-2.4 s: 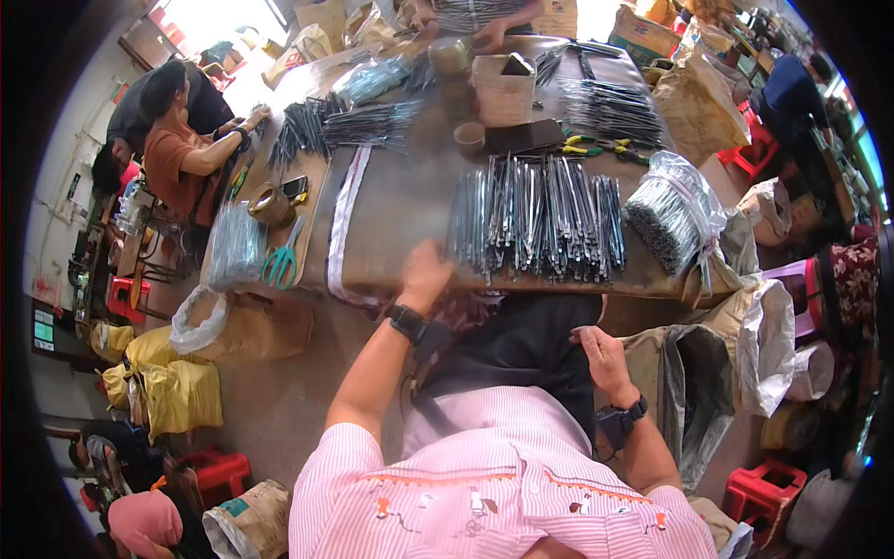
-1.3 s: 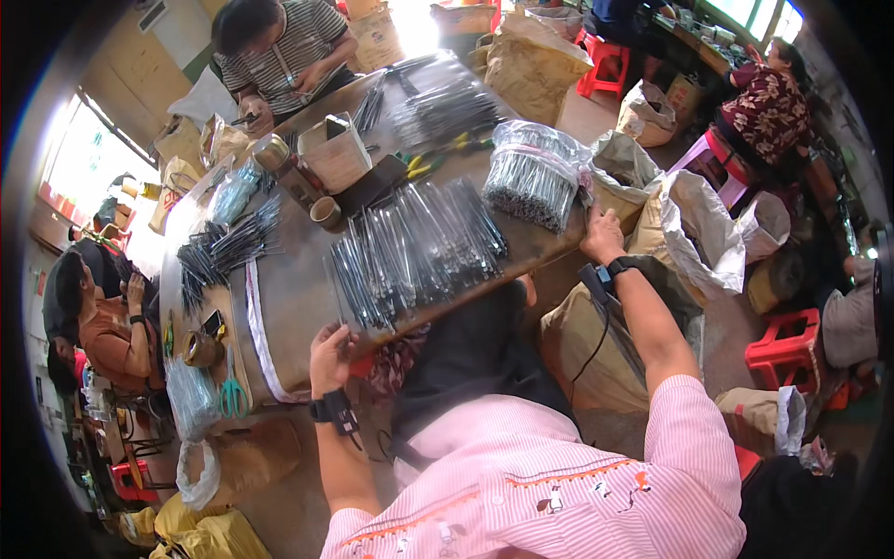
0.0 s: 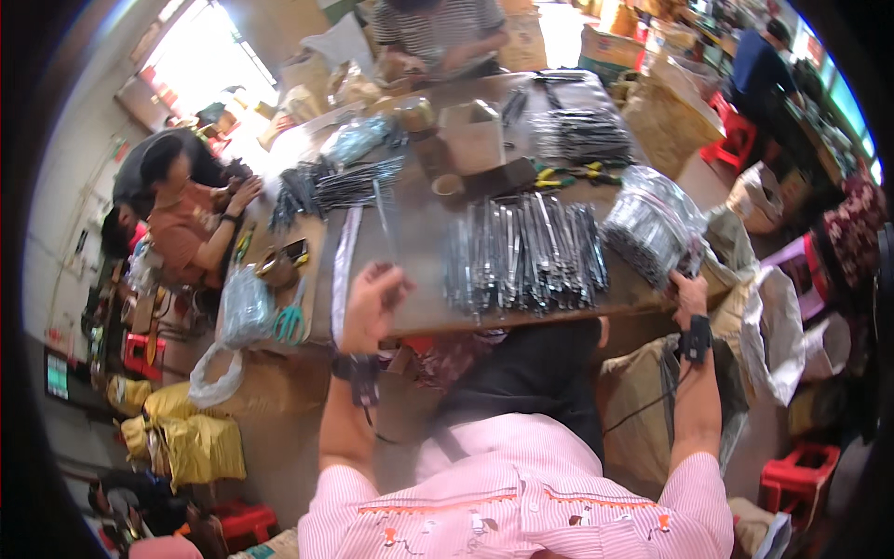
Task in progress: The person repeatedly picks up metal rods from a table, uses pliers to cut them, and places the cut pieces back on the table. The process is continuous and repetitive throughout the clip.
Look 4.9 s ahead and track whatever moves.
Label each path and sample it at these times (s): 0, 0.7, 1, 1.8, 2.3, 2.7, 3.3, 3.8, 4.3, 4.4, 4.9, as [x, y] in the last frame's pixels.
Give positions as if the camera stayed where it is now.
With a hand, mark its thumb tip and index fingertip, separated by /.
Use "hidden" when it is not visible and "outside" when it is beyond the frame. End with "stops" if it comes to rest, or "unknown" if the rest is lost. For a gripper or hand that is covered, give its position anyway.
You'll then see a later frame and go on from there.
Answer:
brown-handled pliers: [691, 266] [694, 269] [672, 291] [684, 282] [662, 314] [627, 327] [615, 348] [599, 344] [620, 343] stops
grooved metal rib: [386, 224] hidden hidden [504, 310] [523, 322] [524, 324] [533, 332] [520, 330] [562, 340] [562, 340] [582, 358]
thin metal rod: hidden hidden hidden [673, 287] [648, 308] [599, 344] [608, 346] [588, 342] [586, 364] [585, 364] [590, 351]
left hand: [395, 271]/[392, 267] [227, 134]/[227, 134] [287, 191]/[287, 186] [504, 357]/[502, 347] [525, 375]/[526, 366] [531, 376]/[530, 365] [550, 372]/[546, 361] [541, 374]/[539, 363] [559, 399]/[566, 382] [560, 398]/[568, 382] [565, 363]/[559, 367]
right hand: [671, 269]/[675, 271] [674, 273]/[677, 276] [675, 270]/[675, 271] [667, 289]/[669, 291] [651, 309]/[647, 310] [610, 334]/[612, 324] [581, 356]/[587, 348] [570, 353]/[578, 342] [599, 349]/[600, 336] [597, 350]/[598, 338] [584, 350]/[588, 344]

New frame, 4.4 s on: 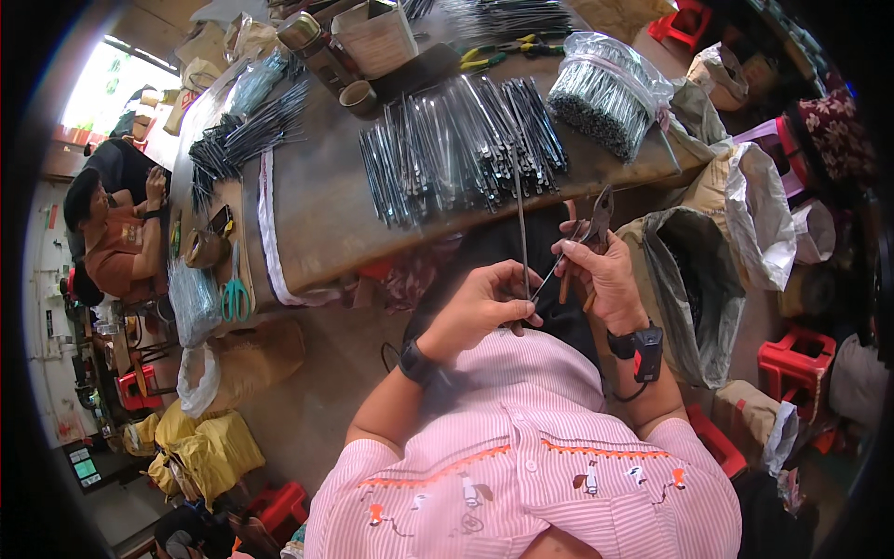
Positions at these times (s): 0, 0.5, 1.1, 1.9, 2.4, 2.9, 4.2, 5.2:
brown-handled pliers: [595, 232] [587, 229] [595, 253] [587, 246] [588, 244] [587, 248] [552, 251] [544, 256]
grooved metal rib: [522, 238] [551, 255] [558, 294] [575, 306] [579, 297] [565, 287] [563, 287] [564, 275]
thin metal rod: [557, 261] [559, 245] [540, 233] [555, 242] [559, 235] [543, 222] [538, 216] [531, 219]
left hand: [535, 309]/[540, 287] [532, 264]/[527, 271] [505, 260]/[502, 245] [520, 271]/[519, 261] [522, 268]/[524, 260] [507, 260]/[513, 248] [500, 255]/[509, 238] [505, 256]/[508, 240]
right hand: [569, 243]/[567, 227] [553, 245]/[556, 237] [589, 245]/[582, 245] [545, 252]/[542, 246] [543, 250]/[542, 243] [600, 231]/[576, 233] [573, 285]/[551, 219] [564, 281]/[557, 268]

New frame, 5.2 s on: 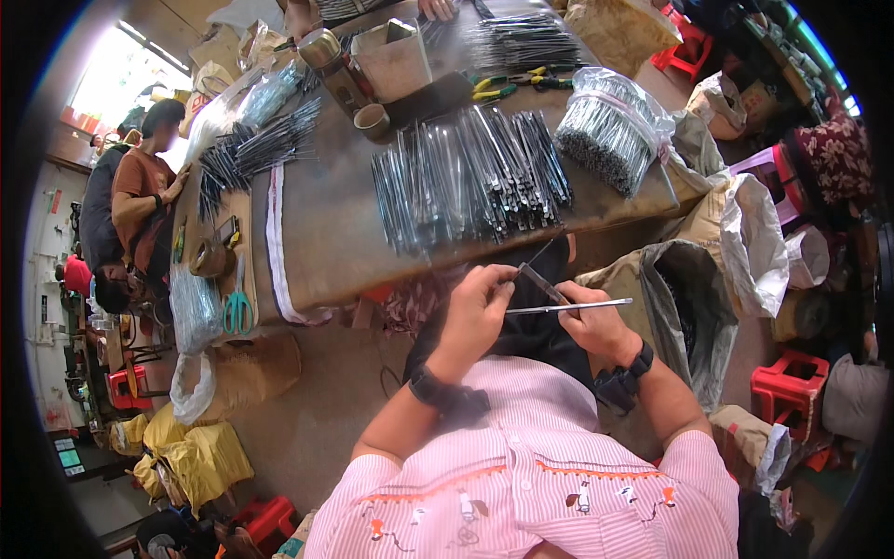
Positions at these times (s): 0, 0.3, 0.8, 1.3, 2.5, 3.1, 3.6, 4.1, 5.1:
brown-handled pliers: [546, 286] [543, 284] [552, 278] [550, 282] [658, 206] [661, 191] [667, 200] [651, 198] [583, 256]
grooved metal rib: [567, 307] [530, 258] [311, 231] [310, 242] stops
thin metal rod: [538, 253] [519, 256] [386, 242] [304, 238] stops
grooved metal rib: hidden hidden hidden hidden [373, 214] [365, 220] [357, 225] [381, 222] [494, 245]
thin metal rod: hidden hidden hidden hidden hidden hidden [645, 200] [629, 212] [576, 251]
left hand: [510, 287]/[514, 271] [491, 298]/[488, 275] [320, 264]/[316, 266] [362, 240]/[352, 237] [364, 248]/[363, 243] [218, 225]/[220, 217] [368, 273]/[363, 262] [384, 276]/[381, 259] [511, 309]/[508, 297]
right hand: [564, 311]/[558, 298] [557, 309]/[549, 291] [560, 313]/[544, 280] [556, 315]/[543, 294] [635, 213]/[634, 210] [633, 190]/[637, 194] [642, 203]/[643, 201] [655, 170]/[650, 173] [552, 267]/[557, 260]

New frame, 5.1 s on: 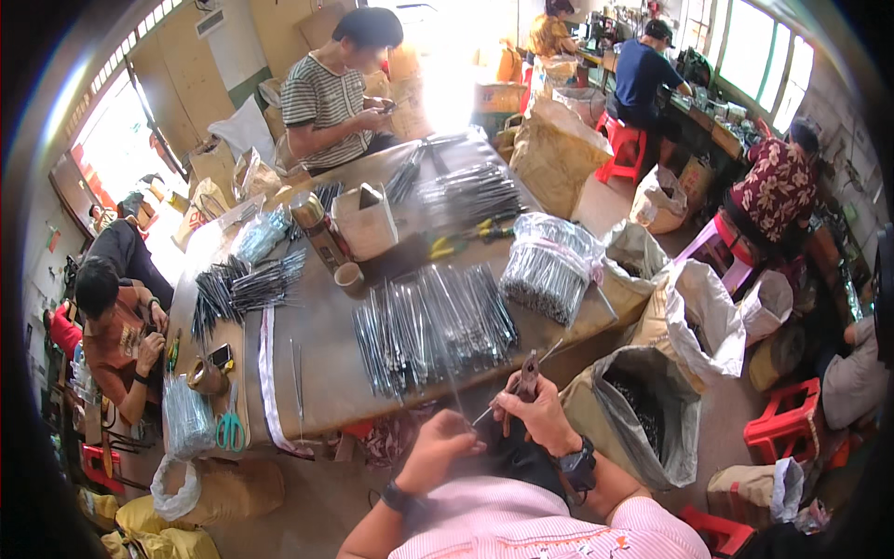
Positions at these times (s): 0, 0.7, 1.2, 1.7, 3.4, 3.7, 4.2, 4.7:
brown-handled pliers: [525, 384] [506, 407] [542, 386] [541, 395] [545, 394] [544, 396] [539, 395] [537, 399]
grooved metal rib: [453, 384] [458, 395] [471, 392] [492, 395] [471, 412] [471, 410] [466, 408] [465, 405]
thin metal rod: [518, 382] [508, 400] [509, 410] [508, 422] [512, 413] [513, 416] stops
left hand: [471, 435]/[469, 425] [474, 432]/[470, 425] [486, 444]/[484, 423] [491, 454]/[501, 437] [500, 435]/[501, 422] stops
right hand: [500, 397]/[504, 391] [483, 423]/[488, 420] [524, 384]/[526, 377] [525, 401]/[524, 390] [533, 387]/[527, 382] [532, 391]/[527, 387] [525, 395]/[521, 390] [527, 396]/[520, 391]

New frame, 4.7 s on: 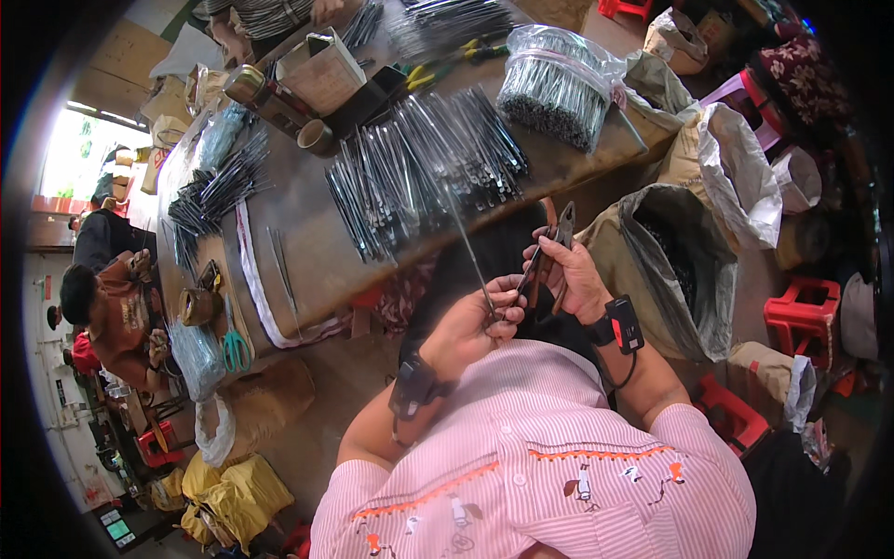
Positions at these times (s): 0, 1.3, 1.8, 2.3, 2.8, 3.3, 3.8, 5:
brown-handled pliers: [559, 243] [578, 266] [530, 266] [529, 269] [526, 260] [523, 244] [527, 245] [518, 243]
grooved metal rib: [471, 257] [538, 286] [551, 296] [550, 281] [499, 235] [277, 262] [276, 258] [278, 268]
thin metal rod: [529, 273] [506, 237] [518, 236] [515, 234] [490, 239] hidden hidden hidden
left hand: [512, 293]/[525, 278] [484, 278]/[489, 264] [485, 279]/[492, 260] [490, 276]/[495, 260] [474, 283]/[465, 264] [291, 281]/[285, 282] [313, 269]/[304, 272] [342, 248]/[338, 249]
right hand: [546, 239]/[537, 233] [579, 279]/[558, 260] [545, 304]/[522, 249] [551, 294]/[529, 269] [542, 283]/[523, 262] [536, 282]/[511, 250] [534, 283]/[512, 252] [532, 272]/[509, 247]

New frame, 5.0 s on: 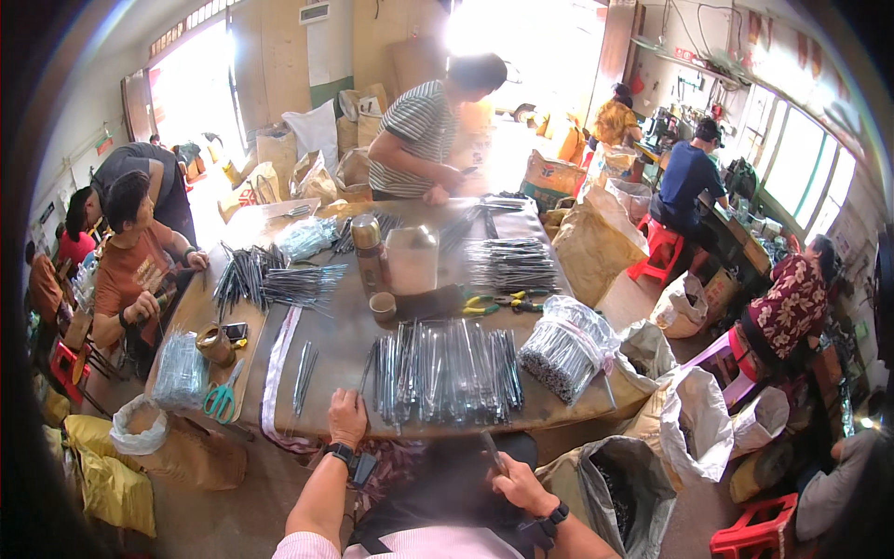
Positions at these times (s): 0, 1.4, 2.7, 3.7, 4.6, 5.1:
brown-handled pliers: [494, 454] [504, 461] [444, 409] [481, 450] stops
right hand: [498, 477]/[487, 455] [508, 486]/[488, 466] [459, 434]/[444, 415] [493, 469]/[490, 459] stops

